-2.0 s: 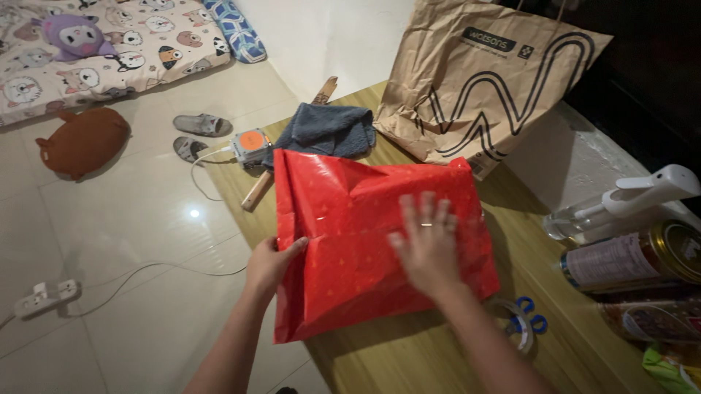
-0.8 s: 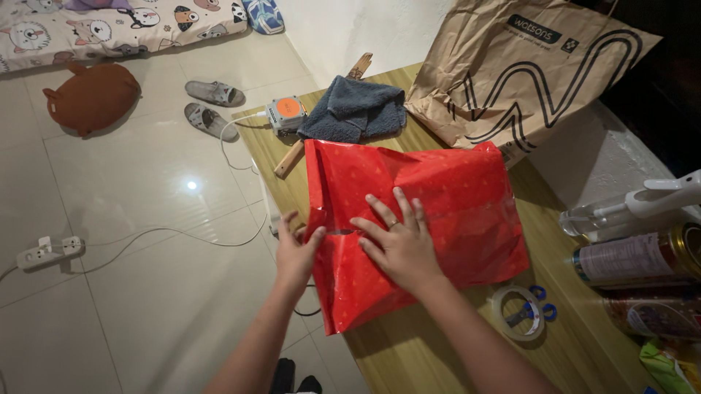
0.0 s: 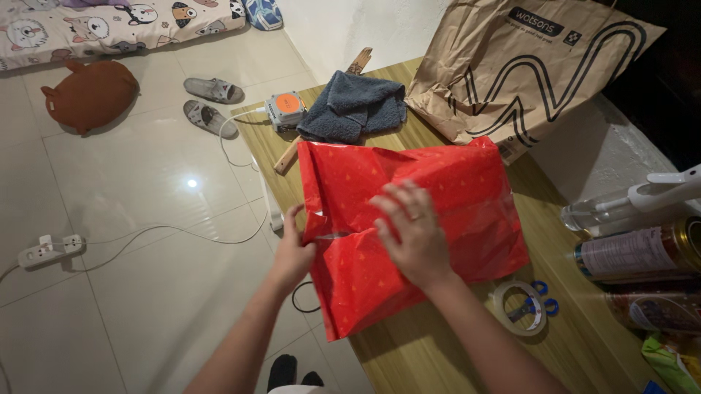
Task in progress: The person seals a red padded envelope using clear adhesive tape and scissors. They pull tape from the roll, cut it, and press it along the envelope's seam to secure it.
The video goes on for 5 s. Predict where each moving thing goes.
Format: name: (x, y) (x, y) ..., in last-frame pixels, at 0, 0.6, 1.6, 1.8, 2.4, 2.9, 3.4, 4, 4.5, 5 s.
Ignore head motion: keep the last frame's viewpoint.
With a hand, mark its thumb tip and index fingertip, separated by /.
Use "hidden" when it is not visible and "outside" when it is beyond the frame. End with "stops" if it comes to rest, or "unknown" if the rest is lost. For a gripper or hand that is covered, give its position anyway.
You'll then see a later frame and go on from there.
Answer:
red wrapped package: (405, 228) (410, 230) (435, 217) (439, 210) (435, 218) (450, 224) (480, 211) (434, 160) (395, 185) (433, 196)
left hand: (311, 247)/(300, 208) (334, 222)/(310, 210) (366, 257)/(344, 231) (373, 274)/(378, 246) (365, 273)/(390, 258) (389, 294)/(412, 279) (421, 239)/(464, 228) (392, 158)/(365, 105) (392, 117)/(403, 111) (445, 116)/(451, 72)
right hand: (378, 225)/(377, 199) (357, 247)/(352, 211) (415, 289)/(423, 274) (404, 287)/(419, 267) (384, 298)/(391, 285) (423, 316)/(428, 303) (467, 285)/(478, 262) (335, 162)/(355, 146) (424, 141)/(452, 111) (438, 77)/(417, 44)

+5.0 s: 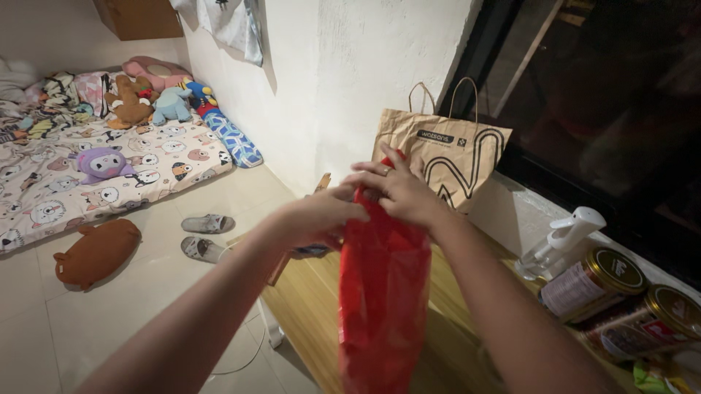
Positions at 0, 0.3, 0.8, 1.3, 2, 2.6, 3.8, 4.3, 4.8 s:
red wrapped package: (383, 279) (364, 282) (371, 268) (382, 262) (381, 270) (380, 275) (383, 271) stops
left hand: (371, 222)/(373, 191) (340, 264)/(320, 246) (349, 187)/(367, 177) (367, 221)/(388, 214) (380, 214)/(400, 214) (387, 230)/(407, 215) (375, 193)/(383, 183) (377, 201)/(380, 186) (356, 199)/(341, 183)
right hand: (367, 195)/(348, 178) (364, 191)/(349, 183) (415, 199)/(405, 177) (410, 205)/(402, 192) (423, 217)/(412, 175) (409, 228)/(411, 180) (424, 201)/(423, 188) (448, 210)/(441, 198) (439, 208)/(455, 201)

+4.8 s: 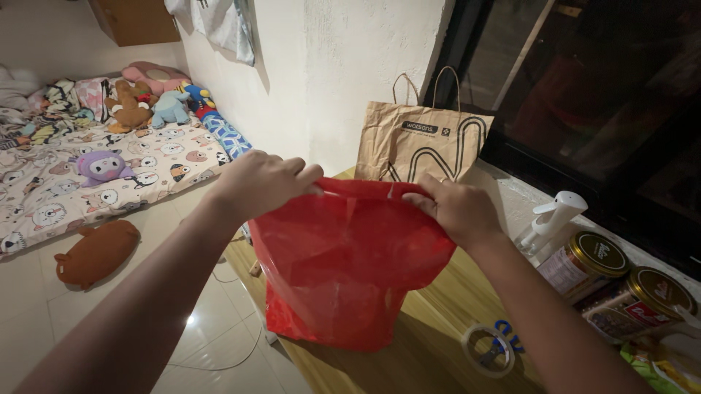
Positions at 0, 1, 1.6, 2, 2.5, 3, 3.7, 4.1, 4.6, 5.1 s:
red wrapped package: (345, 260) (341, 251) (340, 231) (347, 237) (329, 237) (338, 237) (337, 237) (331, 241) (326, 240) (310, 233)
left hand: (319, 191)/(304, 175) (311, 178)/(296, 141) (274, 160)/(266, 165) (298, 161)/(285, 170) (249, 183)/(259, 176) (266, 211)/(268, 201) (278, 274)/(268, 244) (254, 278)/(259, 263) (257, 179)/(261, 167) (237, 154)/(221, 141)
right hand: (406, 198)/(424, 191) (396, 182)/(393, 174) (395, 170)/(390, 164) (304, 165)/(310, 137) (250, 175)/(269, 145) (260, 143)/(262, 144) (275, 138)/(275, 135) (245, 154)/(246, 149) (347, 186)/(355, 167) (337, 184)/(345, 180)

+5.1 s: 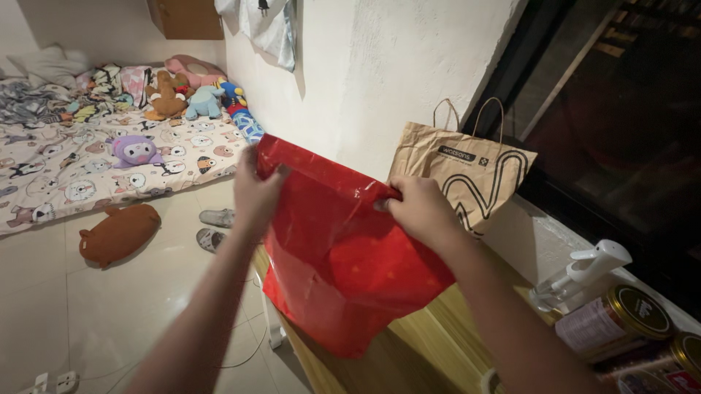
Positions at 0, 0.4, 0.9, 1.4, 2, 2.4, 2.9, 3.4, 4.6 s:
left hand: (283, 161)/(268, 146) (349, 219)/(325, 197) (351, 224)/(339, 212) (353, 223)/(331, 201) (371, 237)/(351, 210) (360, 238)/(358, 224) (318, 158)/(337, 155) (352, 191)/(350, 143) (358, 160)/(362, 152)
right hand: (380, 205)/(387, 201) (377, 205)/(377, 197) (374, 207)/(370, 193) (359, 191)/(367, 185) (340, 191)/(353, 192) (369, 227)/(375, 179) (407, 179)/(397, 171) (386, 198)/(398, 183) (375, 198)/(388, 181)

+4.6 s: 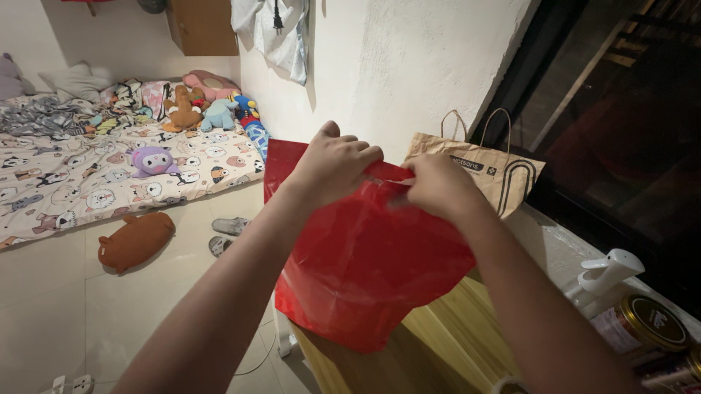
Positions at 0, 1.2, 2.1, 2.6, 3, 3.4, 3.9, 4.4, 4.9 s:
red wrapped package: (361, 254) (322, 238) (323, 291) (322, 325) (329, 326) (323, 327) (320, 332) stops
left hand: (369, 168)/(373, 160) (274, 239)/(239, 227) (302, 263)/(275, 245) (359, 294)/(342, 268) (364, 297)/(358, 276) (384, 342)/(391, 306) (382, 344)/(390, 312) (381, 349)/(391, 319) (380, 350)/(388, 334)
right hand: (384, 204)/(397, 187) (330, 178)/(334, 179) (394, 259)/(395, 255) (420, 331)/(421, 336) (409, 340)/(411, 320) (419, 341)/(429, 327) (416, 342)/(416, 349) (413, 344)/(413, 349) (409, 354)/(419, 356)

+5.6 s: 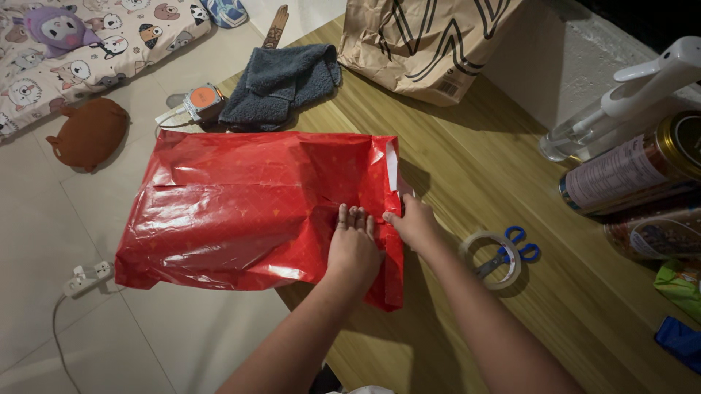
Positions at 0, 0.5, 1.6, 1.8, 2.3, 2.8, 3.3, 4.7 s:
roll of clear tape: (490, 259) (490, 259) (489, 228) (455, 202) (397, 167) (407, 178) (425, 166) (416, 207)
left hand: (381, 252)/(367, 213) (381, 252)/(369, 213) (375, 242)/(374, 216) (377, 243)/(377, 219) (342, 230)/(332, 202) (337, 230)/(337, 201) (338, 233)/(332, 204) (345, 230)/(345, 194)
right hand: (384, 215)/(400, 205) (390, 211)/(406, 202) (473, 247)/(485, 245) (452, 226)/(459, 222) (386, 187)/(395, 180) (384, 196)/(413, 190) (411, 182)/(429, 176) (406, 224)/(422, 211)

